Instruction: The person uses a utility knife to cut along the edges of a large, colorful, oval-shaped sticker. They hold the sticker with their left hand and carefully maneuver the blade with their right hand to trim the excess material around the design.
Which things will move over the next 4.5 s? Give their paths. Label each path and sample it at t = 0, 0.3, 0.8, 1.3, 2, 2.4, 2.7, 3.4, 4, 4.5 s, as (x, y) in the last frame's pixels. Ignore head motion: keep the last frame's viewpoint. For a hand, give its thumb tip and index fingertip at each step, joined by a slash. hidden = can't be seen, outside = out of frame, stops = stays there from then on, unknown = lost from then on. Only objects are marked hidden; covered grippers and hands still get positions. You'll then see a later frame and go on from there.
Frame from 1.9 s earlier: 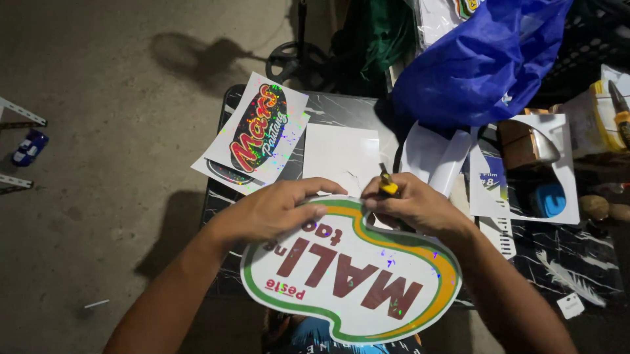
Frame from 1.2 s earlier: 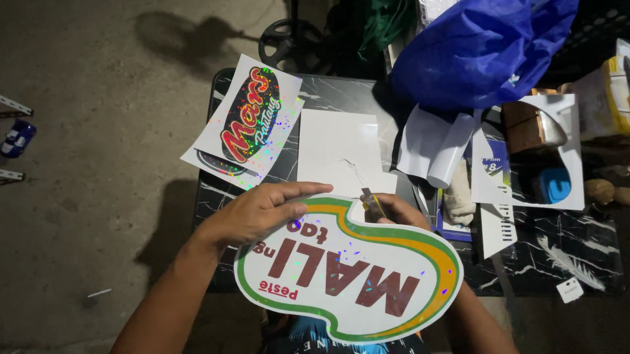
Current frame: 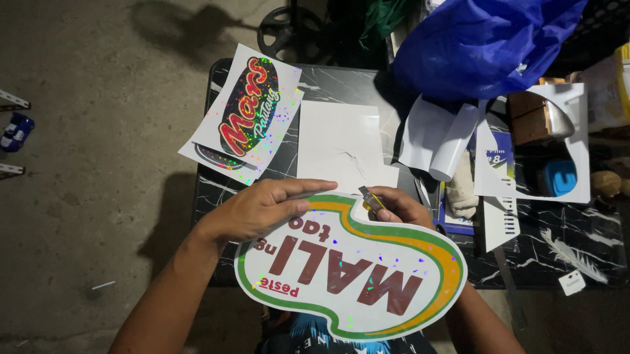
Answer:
right hand: (378, 213)/(369, 193) (378, 213)/(368, 194) (378, 212)/(370, 193) (378, 212)/(369, 194) (377, 211)/(368, 192) (373, 212)/(365, 193) (372, 211)/(366, 192) (369, 212)/(364, 193) (366, 215)/(362, 193) (368, 224)/(361, 198)

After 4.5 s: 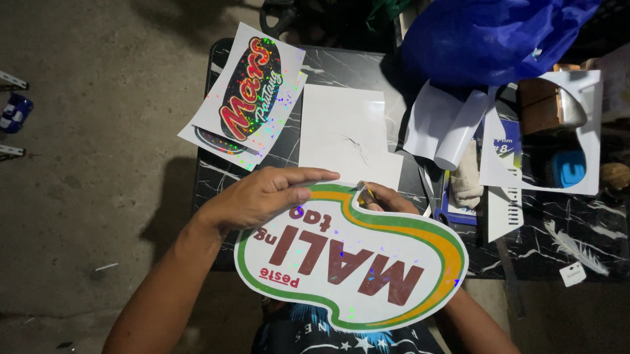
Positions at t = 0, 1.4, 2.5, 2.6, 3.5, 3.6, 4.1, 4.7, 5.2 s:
large oval MALI sticker: (349, 258) (348, 258) (349, 259) (351, 261) (338, 218) (313, 214) (309, 232) stops
yellow and black utility knife: (368, 195) (366, 203) (371, 200) (374, 200) (428, 190) (399, 211) (374, 224) stops
left hand: (312, 194)/(337, 178) (312, 196)/(337, 179) (314, 196)/(338, 179) (314, 197)/(338, 179) (230, 157)/(270, 126) (243, 154)/(257, 119) (261, 154)/(264, 120) (264, 151)/(271, 118) (265, 149)/(273, 116)
right hand: (374, 215)/(366, 188) (370, 214)/(364, 196) (374, 206)/(363, 196) (378, 202)/(366, 193) (406, 209)/(403, 197) (383, 225)/(383, 212) (379, 238)/(372, 223) (373, 232)/(368, 217) (374, 231)/(368, 215)

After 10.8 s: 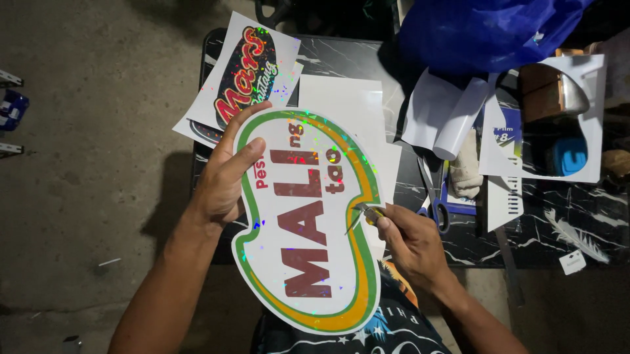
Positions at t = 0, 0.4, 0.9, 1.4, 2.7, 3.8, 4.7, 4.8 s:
right hand: (383, 219)/(372, 217) (384, 220)/(372, 218) (387, 215)/(378, 202) (385, 218)/(373, 213) (384, 221)/(373, 220) (383, 218)/(381, 226) (383, 221)/(372, 223) (384, 222)/(371, 220)

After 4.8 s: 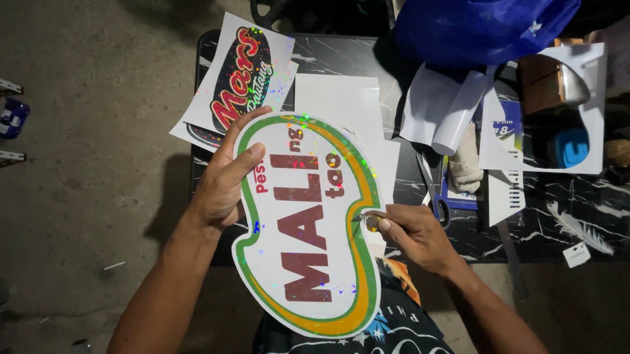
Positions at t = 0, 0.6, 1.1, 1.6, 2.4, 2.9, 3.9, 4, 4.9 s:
yellow and black utility knife: (372, 222) (373, 223) (373, 223) (371, 223) (369, 226) (368, 230) (369, 239) (369, 239) (373, 249)
left hand: (263, 147)/(269, 111) (261, 147)/(266, 110) (262, 147)/(267, 110) (260, 147)/(263, 111) (257, 149)/(259, 114) (255, 148)/(257, 114) (249, 151)/(250, 116) (249, 151)/(250, 116) (238, 157)/(237, 121)
right hand: (383, 221)/(370, 219) (384, 221)/(373, 225) (384, 222)/(376, 230) (379, 221)/(364, 218) (378, 223)/(362, 218) (377, 227)/(361, 221) (379, 236)/(363, 230) (380, 237)/(363, 231) (382, 247)/(366, 241)

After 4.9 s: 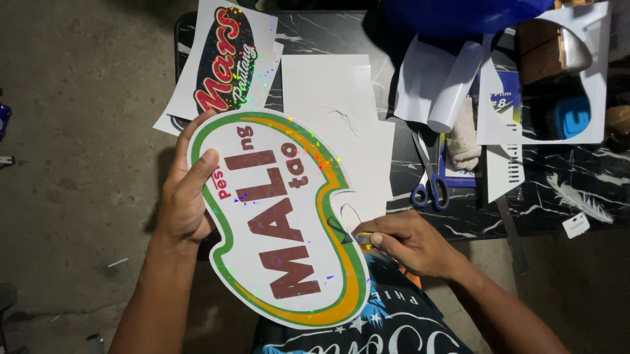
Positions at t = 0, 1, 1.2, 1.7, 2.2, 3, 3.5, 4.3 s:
large oval MALI sticker: (279, 220) (266, 226) (262, 226) (254, 231) (246, 233) (253, 233) stops
yellow and black utility knife: (364, 239) (365, 251) (366, 253) (366, 259) (365, 265) (369, 242) (368, 245) (373, 254)
left hand: (214, 154)/(212, 115) (191, 169)/(184, 132) (186, 172)/(177, 135) (173, 184)/(162, 151) (164, 193)/(152, 158) (162, 208)/(148, 179) (163, 214)/(147, 185) (160, 214)/(145, 185)
right hand: (373, 237)/(358, 231) (373, 249)/(357, 243) (375, 251)/(356, 245) (374, 258)/(356, 253) (375, 263)/(359, 257) (379, 240)/(362, 234) (377, 243)/(361, 241) (383, 250)/(365, 250)

